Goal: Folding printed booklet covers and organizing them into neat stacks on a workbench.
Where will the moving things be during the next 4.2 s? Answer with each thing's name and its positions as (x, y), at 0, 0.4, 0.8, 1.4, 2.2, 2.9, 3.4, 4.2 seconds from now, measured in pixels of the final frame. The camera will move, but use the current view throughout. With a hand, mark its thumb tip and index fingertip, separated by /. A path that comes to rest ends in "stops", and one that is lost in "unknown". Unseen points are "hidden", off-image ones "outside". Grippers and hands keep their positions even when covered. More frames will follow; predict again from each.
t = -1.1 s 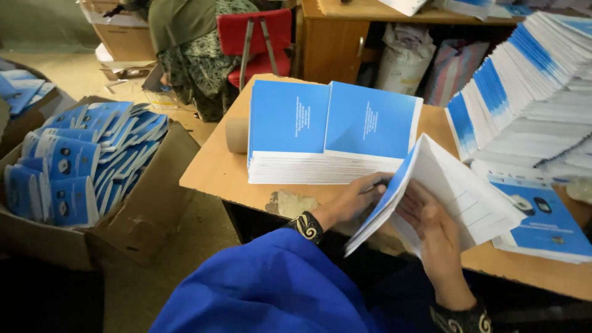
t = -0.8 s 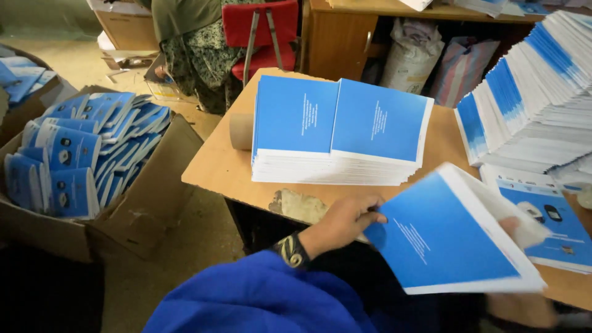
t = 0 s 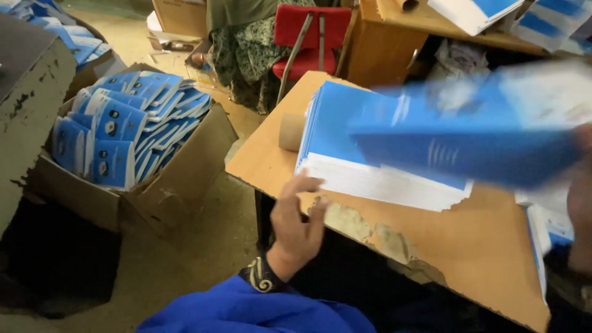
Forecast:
blue and white booklet: (476, 130) (383, 126) (369, 128) stops
blue and white booklet: (553, 227) (553, 227) (553, 227) (582, 259) (582, 277) (556, 283) (519, 288) (475, 276)
left hand: (320, 201)/(312, 186) (331, 210)/(321, 177) (333, 215)/(327, 185) (363, 231)/(370, 213) (423, 285)/(435, 277) (432, 311)/(448, 311) outside/(485, 259) (484, 310)/(469, 296)
right hand: (586, 163)/(584, 148) (435, 95)/(434, 104) (419, 95)/(436, 128) (518, 269)/(556, 268) (572, 324)/(579, 315) outside/(548, 308) outside outside/(480, 319)

